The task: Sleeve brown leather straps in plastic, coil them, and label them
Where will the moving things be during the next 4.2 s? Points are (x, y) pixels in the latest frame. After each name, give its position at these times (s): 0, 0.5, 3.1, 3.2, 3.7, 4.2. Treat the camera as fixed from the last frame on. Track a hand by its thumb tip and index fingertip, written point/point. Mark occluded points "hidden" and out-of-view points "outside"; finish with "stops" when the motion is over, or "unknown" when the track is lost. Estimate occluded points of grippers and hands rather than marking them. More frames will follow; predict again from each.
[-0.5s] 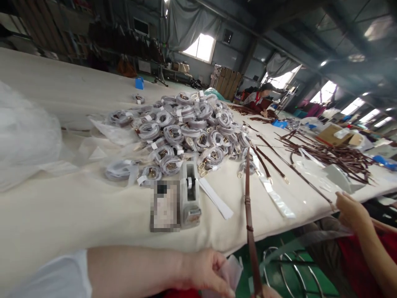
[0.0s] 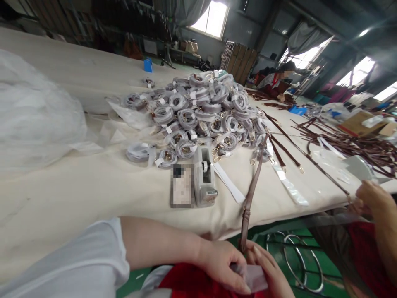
translucent plastic sleeve: (253, 278) (252, 273) (249, 272) (246, 272) (241, 264) (244, 265)
brown leather strap: (246, 211) (253, 216) (321, 241) (320, 242) (307, 242) (287, 240)
left hand: outside/(238, 286) (247, 291)/(239, 283) (252, 291)/(245, 282) (252, 286)/(245, 283) (254, 275)/(246, 274) (252, 276)/(241, 278)
right hand: (249, 250)/(242, 245) (241, 243)/(238, 245) unknown

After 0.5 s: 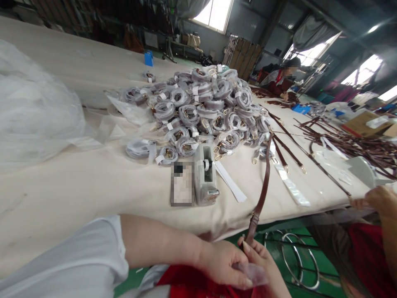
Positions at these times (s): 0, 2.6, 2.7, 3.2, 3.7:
translucent plastic sleeve: (253, 274) (250, 273) (247, 272) (242, 265) (245, 265)
brown leather strap: (255, 217) (326, 245) (326, 246) (312, 246) (290, 242)
left hand: (248, 292)/(240, 283) (253, 293)/(246, 283) (254, 288)/(245, 283) (256, 277)/(247, 275) (254, 277)/(241, 279)

